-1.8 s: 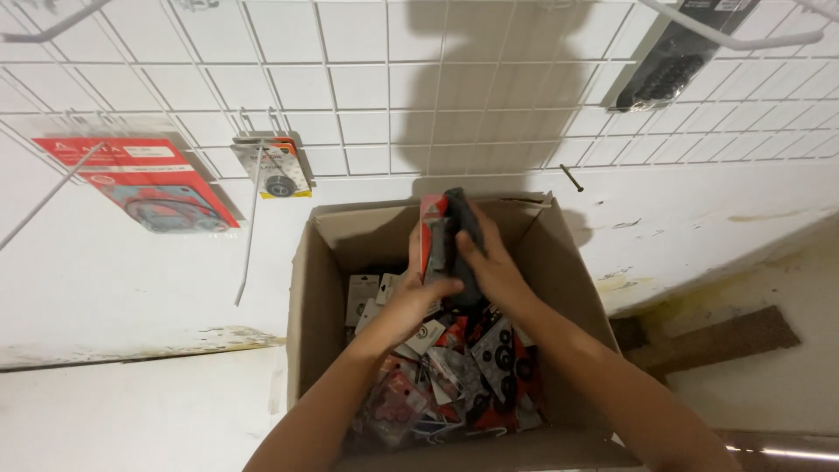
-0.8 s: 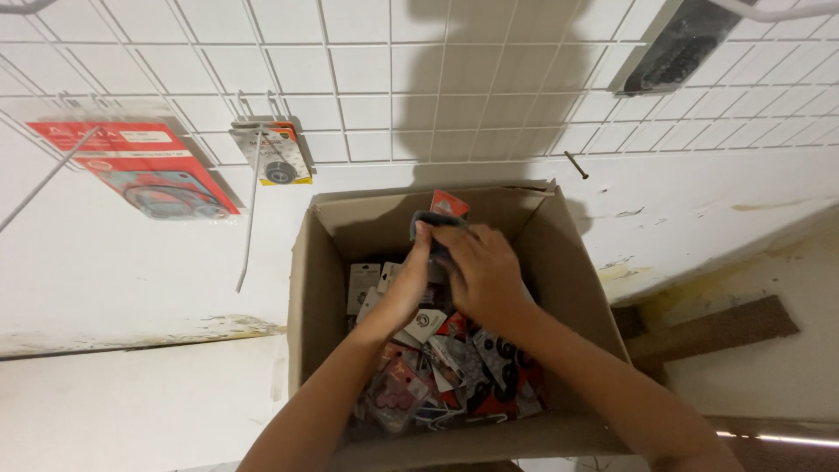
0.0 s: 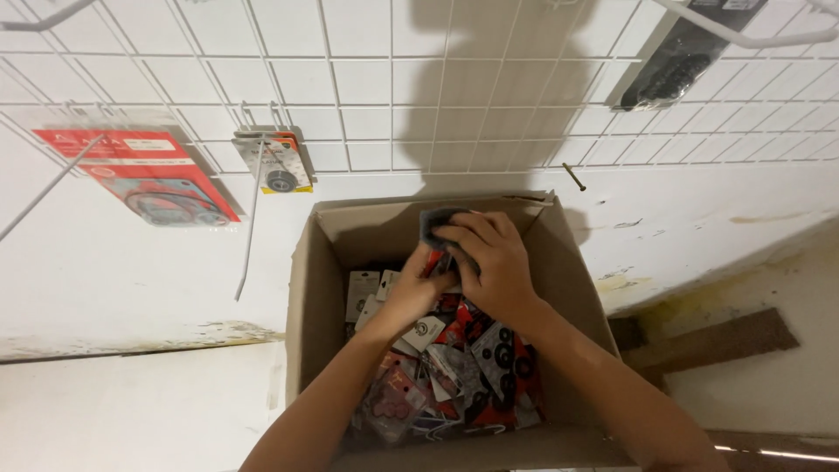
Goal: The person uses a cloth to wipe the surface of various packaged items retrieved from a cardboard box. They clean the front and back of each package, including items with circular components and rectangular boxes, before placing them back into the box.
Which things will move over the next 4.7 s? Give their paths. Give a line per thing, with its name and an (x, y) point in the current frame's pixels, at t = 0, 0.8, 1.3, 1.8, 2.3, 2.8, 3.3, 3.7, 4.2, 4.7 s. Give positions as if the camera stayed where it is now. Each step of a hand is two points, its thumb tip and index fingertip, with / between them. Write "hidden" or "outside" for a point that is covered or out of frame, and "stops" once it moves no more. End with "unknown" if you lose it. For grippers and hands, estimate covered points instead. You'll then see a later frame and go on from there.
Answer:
orange chain package with white back: (438, 260) (431, 246) (416, 233) (414, 239) (414, 242) (429, 251) (442, 279) (437, 275) (435, 279) (438, 256)
dark grey cloth: (442, 227) (445, 221) (436, 259) (406, 278) (439, 265) (471, 247) (452, 224) (434, 265) (455, 238) (430, 270)
left hand: (456, 272)/(447, 225) (426, 236)/(416, 213) (416, 222)/(406, 202) (376, 217)/(424, 213) (382, 220)/(422, 218) (402, 225)/(436, 235) (416, 221)/(443, 233) (406, 222)/(439, 253) (416, 210)/(424, 230) (426, 215)/(426, 225)
right hand: (457, 239)/(444, 226) (469, 242)/(461, 233) (451, 275)/(428, 270) (427, 290)/(414, 286) (451, 282)/(445, 278) (484, 256)/(468, 262) (469, 231)/(455, 230) (458, 265)/(441, 277) (462, 255)/(446, 253) (454, 281)/(430, 282)

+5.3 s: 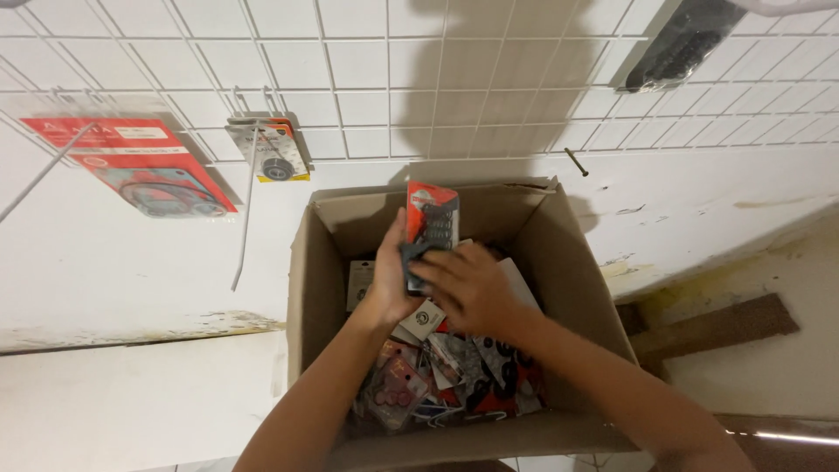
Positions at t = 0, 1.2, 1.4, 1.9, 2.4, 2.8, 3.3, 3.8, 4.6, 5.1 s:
orange chain package with white back: (431, 236) (438, 243) (436, 242) (437, 244) (429, 231) (423, 230) (414, 224) (416, 238) (418, 252) (420, 253)
dark grey cloth: (419, 261) (449, 213) (431, 241) (457, 206) (408, 280) (414, 270) (446, 228) (420, 274) (467, 219) (467, 224)
left hand: (396, 201)/(444, 214) (409, 207)/(453, 223) (400, 211)/(437, 215) (421, 218)/(450, 229) (396, 207)/(426, 221) (390, 208)/(419, 216) (395, 225)/(409, 225) (395, 230)/(408, 229) (390, 234)/(403, 239) (396, 237)/(407, 246)
right hand: (426, 287)/(412, 266) (463, 239)/(463, 232) (452, 250)/(436, 244) (463, 231)/(448, 220) (428, 285)/(409, 281) (435, 285)/(412, 284) (455, 255)/(435, 242) (434, 293)/(416, 280) (469, 236)/(456, 218) (467, 238)/(456, 224)

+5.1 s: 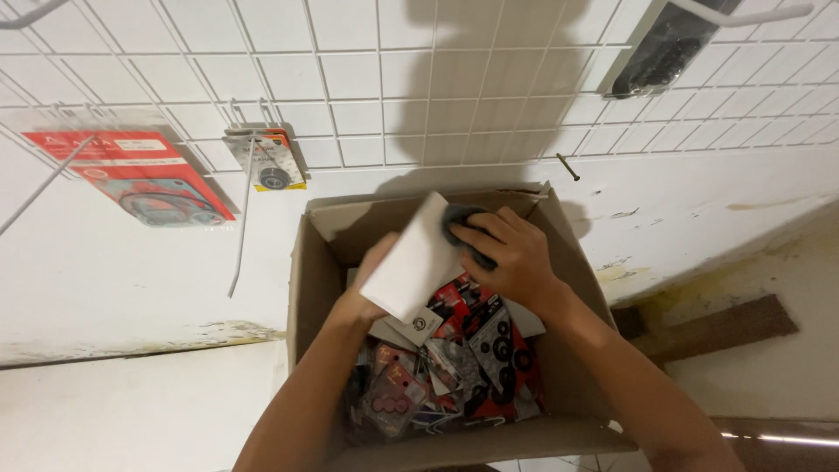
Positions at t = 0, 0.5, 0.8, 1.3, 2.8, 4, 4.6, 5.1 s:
orange chain package with white back: (417, 257) (434, 247) (428, 249) (414, 247) (403, 243) (427, 241) (438, 249) (436, 242)
dark grey cloth: (463, 228) (408, 282) (395, 298) (437, 230) (420, 249) (418, 257) (465, 203) (405, 273)
left hand: (392, 241)/(404, 250) (431, 260)/(429, 258) (403, 244)/(435, 238) (397, 227)/(401, 245) (376, 228)/(388, 238) (387, 223)/(398, 231) (407, 239)/(413, 230) (420, 251)/(422, 223)
right hand: (463, 242)/(452, 228) (429, 291)/(423, 287) (410, 312)/(396, 300) (440, 261)/(427, 245) (434, 270)/(428, 250) (436, 272)/(427, 265) (458, 241)/(459, 228) (419, 286)/(406, 274)

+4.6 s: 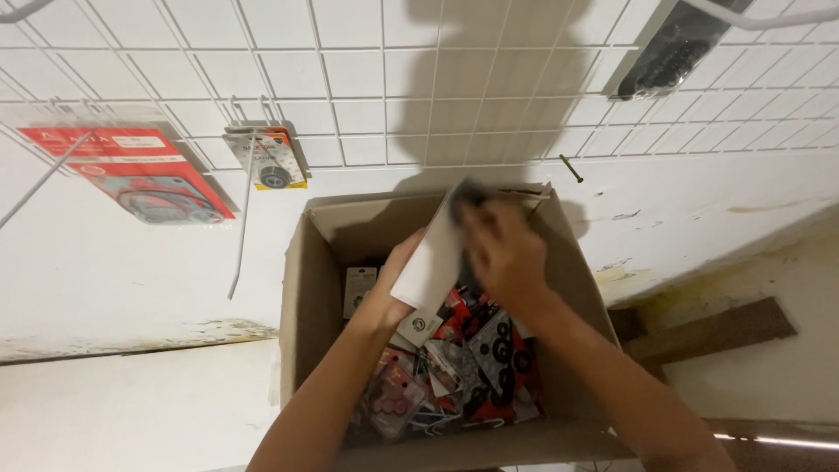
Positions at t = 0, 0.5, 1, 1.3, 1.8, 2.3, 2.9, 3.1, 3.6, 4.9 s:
dark grey cloth: (467, 203) (407, 274) (402, 286) (400, 278) (407, 262) (448, 217) (407, 274) (449, 213) (450, 204) (465, 191)
left hand: (408, 240)/(415, 230) (422, 252)/(424, 224) (426, 256)/(432, 231) (410, 226)/(427, 240) (416, 235)/(435, 225) (429, 245)/(438, 234) (413, 217)/(428, 231) (412, 218)/(428, 233) (418, 218)/(436, 230) (417, 218)/(436, 228)
right hand: (460, 241)/(460, 229) (421, 287)/(408, 275) (417, 292)/(406, 282) (415, 289)/(407, 278) (425, 278)/(413, 266) (451, 245)/(450, 224) (422, 295)/(403, 282) (449, 240)/(445, 222) (456, 227)/(449, 205) (454, 227)/(452, 205)

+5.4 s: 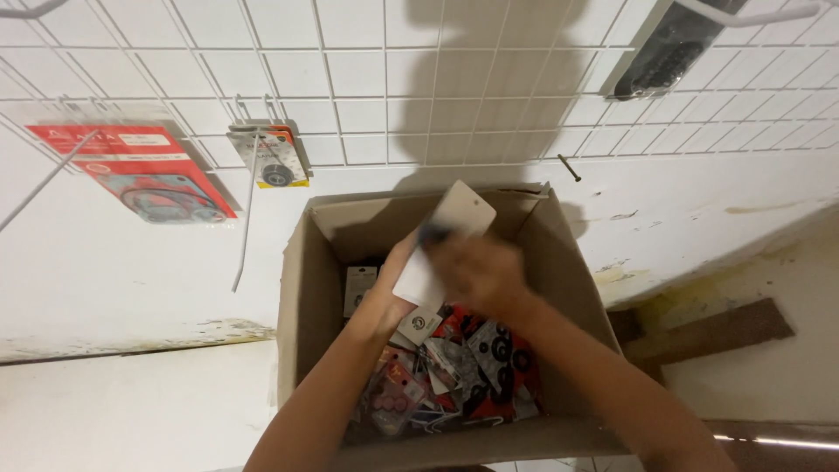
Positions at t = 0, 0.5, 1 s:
dark grey cloth: (435, 236) (397, 290) (452, 202)
left hand: (423, 223)/(435, 233) (433, 259)/(438, 227) (420, 217)/(428, 230)
right hand: (438, 265)/(432, 253) (414, 299)/(403, 291) (453, 232)/(452, 215)

